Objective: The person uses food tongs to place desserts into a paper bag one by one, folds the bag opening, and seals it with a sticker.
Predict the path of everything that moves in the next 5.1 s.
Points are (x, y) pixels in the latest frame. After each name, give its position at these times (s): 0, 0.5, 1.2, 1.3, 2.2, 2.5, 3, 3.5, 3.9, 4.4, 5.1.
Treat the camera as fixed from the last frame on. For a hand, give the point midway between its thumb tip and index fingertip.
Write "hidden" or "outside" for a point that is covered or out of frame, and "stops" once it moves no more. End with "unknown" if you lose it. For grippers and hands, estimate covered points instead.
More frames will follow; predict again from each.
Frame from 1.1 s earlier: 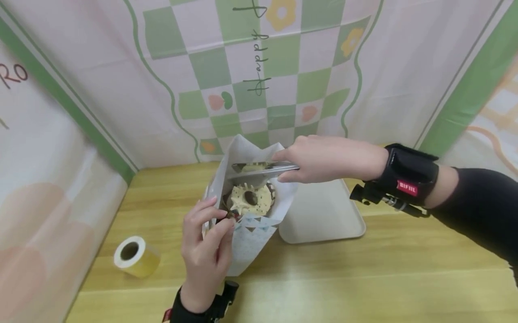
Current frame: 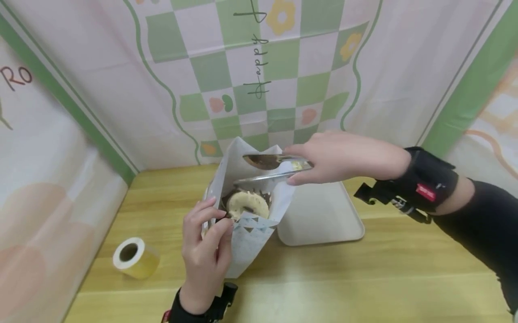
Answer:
metal food tongs: hidden (307, 149) (325, 150) (328, 151) (333, 156) (329, 160) (323, 165) (322, 170) (323, 171) (330, 165) (319, 143)
white cupcake with red cherry: hidden (311, 166) (311, 166) (311, 166) (311, 166) (311, 166) (311, 166) (311, 166) (313, 165) (319, 157) (289, 139)

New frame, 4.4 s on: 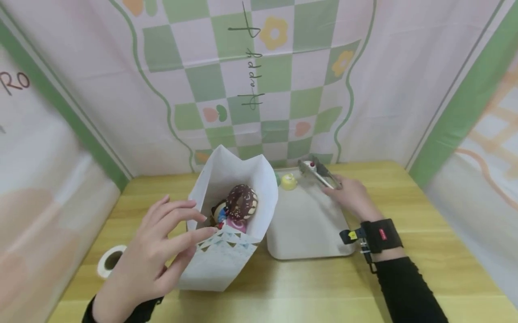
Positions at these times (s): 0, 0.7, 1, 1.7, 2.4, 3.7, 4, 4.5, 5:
metal food tongs: (322, 176) (309, 154) (291, 165) (267, 182) (252, 189) (299, 148) (309, 158) (303, 178) (300, 181)
white cupcake with red cherry: (310, 168) (278, 150) (258, 166) (239, 190) (230, 200) hidden hidden hidden hidden
right hand: (336, 183) (328, 161) (314, 169) (287, 185) (274, 189) (318, 156) (327, 167) (319, 184) (320, 186)

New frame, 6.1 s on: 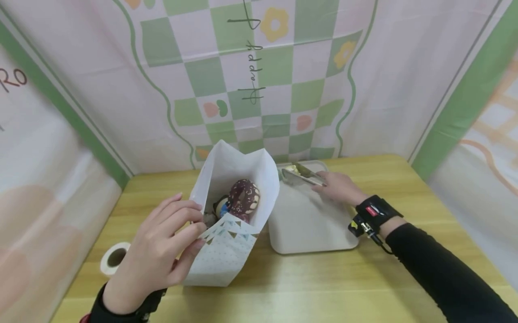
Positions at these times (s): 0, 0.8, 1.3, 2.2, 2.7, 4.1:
metal food tongs: (308, 176) (312, 153) (306, 149) (279, 167) (267, 174) (284, 167)
yellow cupcake: (293, 172) (286, 149) (274, 145) (241, 172) (237, 181) hidden
right hand: (325, 179) (331, 159) (328, 152) (300, 172) (287, 176) (307, 168)

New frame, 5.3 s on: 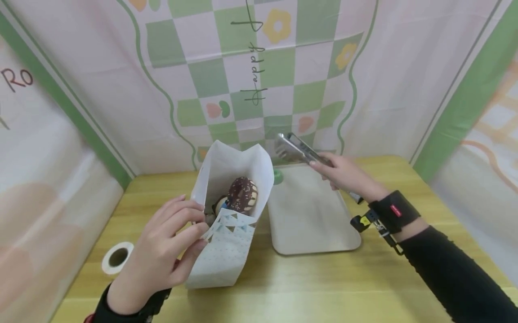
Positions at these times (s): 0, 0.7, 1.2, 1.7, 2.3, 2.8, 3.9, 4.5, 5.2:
metal food tongs: (304, 153) (291, 178) (289, 179) (288, 179) (298, 174) (312, 155) (304, 147) (276, 167) (248, 179)
green cupcake: (277, 177) (277, 177) (277, 177) (279, 175) (285, 169) (294, 151) (271, 146) (245, 173) (230, 191)
right hand: (321, 164) (308, 181) (303, 184) (302, 185) (313, 179) (329, 165) (325, 154) (296, 169) (270, 177)

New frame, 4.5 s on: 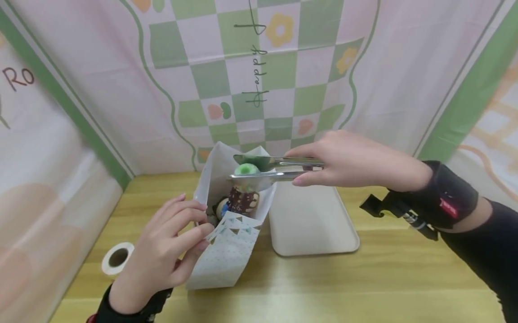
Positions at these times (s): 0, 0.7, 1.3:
metal food tongs: (278, 170) (249, 181) (238, 195)
green cupcake: (247, 176) (232, 193) (227, 203)
right hand: (298, 172) (271, 180) (268, 190)

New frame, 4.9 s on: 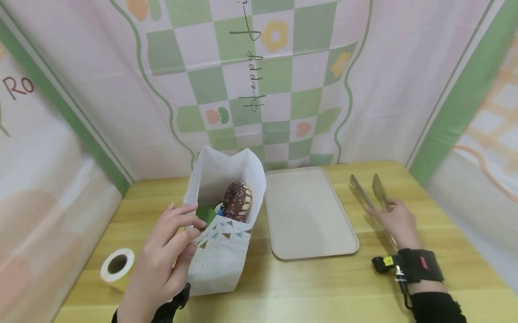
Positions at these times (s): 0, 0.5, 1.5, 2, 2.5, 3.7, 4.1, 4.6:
paper bag with cartoon animal print: (223, 223) (217, 225) (203, 230) (203, 231) (195, 226) (207, 214) (223, 210) (241, 214)
beige rectangular tray: (310, 213) (310, 213) (310, 213) (310, 213) (310, 213) (310, 213) (312, 213) (322, 214)
left hand: (209, 240) (208, 239) (207, 237) (227, 243) (262, 241) (182, 215) (187, 200) (205, 199)
right hand: (390, 204) (389, 205) (330, 179) (239, 162) unknown

